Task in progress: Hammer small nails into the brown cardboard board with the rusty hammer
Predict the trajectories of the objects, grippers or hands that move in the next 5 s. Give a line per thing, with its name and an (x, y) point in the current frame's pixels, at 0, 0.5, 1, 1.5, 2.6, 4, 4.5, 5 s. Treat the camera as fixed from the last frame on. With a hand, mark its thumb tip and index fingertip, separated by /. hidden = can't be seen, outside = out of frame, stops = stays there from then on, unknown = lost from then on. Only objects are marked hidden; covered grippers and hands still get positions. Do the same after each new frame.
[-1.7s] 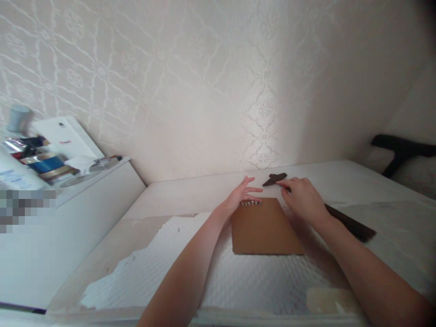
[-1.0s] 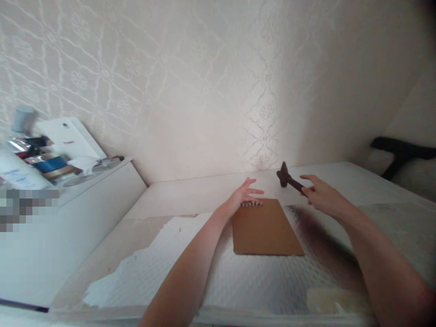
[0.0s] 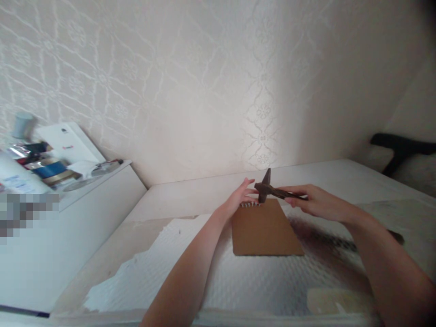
rusty hammer: (294, 196) (294, 197) (294, 195) (295, 193) (295, 194) (294, 196) (295, 196) (285, 198)
right hand: (284, 200)/(274, 199) (283, 201)/(271, 196) (282, 200)/(271, 195) (282, 199)/(272, 195) (282, 199)/(273, 195) (283, 200)/(273, 198) (282, 200)/(272, 199) (274, 203)/(261, 193)

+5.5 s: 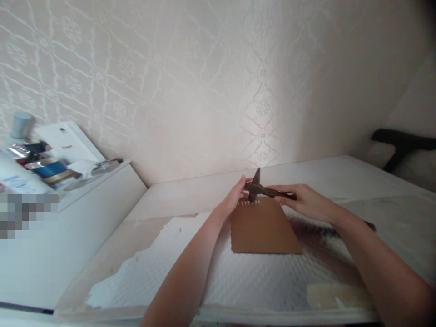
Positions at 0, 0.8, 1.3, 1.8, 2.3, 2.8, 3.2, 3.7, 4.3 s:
rusty hammer: (286, 195) (296, 187) (290, 190) (337, 190) stops
brown cardboard board with nails: (263, 225) (263, 225) (263, 225) (262, 225) (261, 221) (274, 216) (348, 188) (389, 208) (404, 203)
left hand: (243, 176)/(256, 180) (242, 177)/(253, 180) (233, 175)/(240, 182) (231, 200)/(233, 203) unknown
right hand: (274, 199)/(261, 191) (298, 190)/(295, 179) (288, 193)/(287, 184) (268, 197)/(266, 184) (270, 195)/(267, 180) (281, 188)/(277, 175) (357, 161)/(350, 154) (375, 208)/(413, 184) (357, 208)/(355, 192)

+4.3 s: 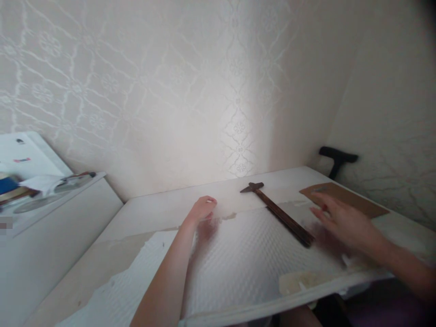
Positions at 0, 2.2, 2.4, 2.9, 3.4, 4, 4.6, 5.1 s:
left hand: (217, 204)/(217, 204) (216, 203)/(217, 201) (223, 203)/(219, 197) (227, 207)/(225, 198) stops
right hand: (313, 209)/(311, 196) (248, 203)/(237, 197) (230, 196)/(233, 186) (228, 206)/(227, 198) stops

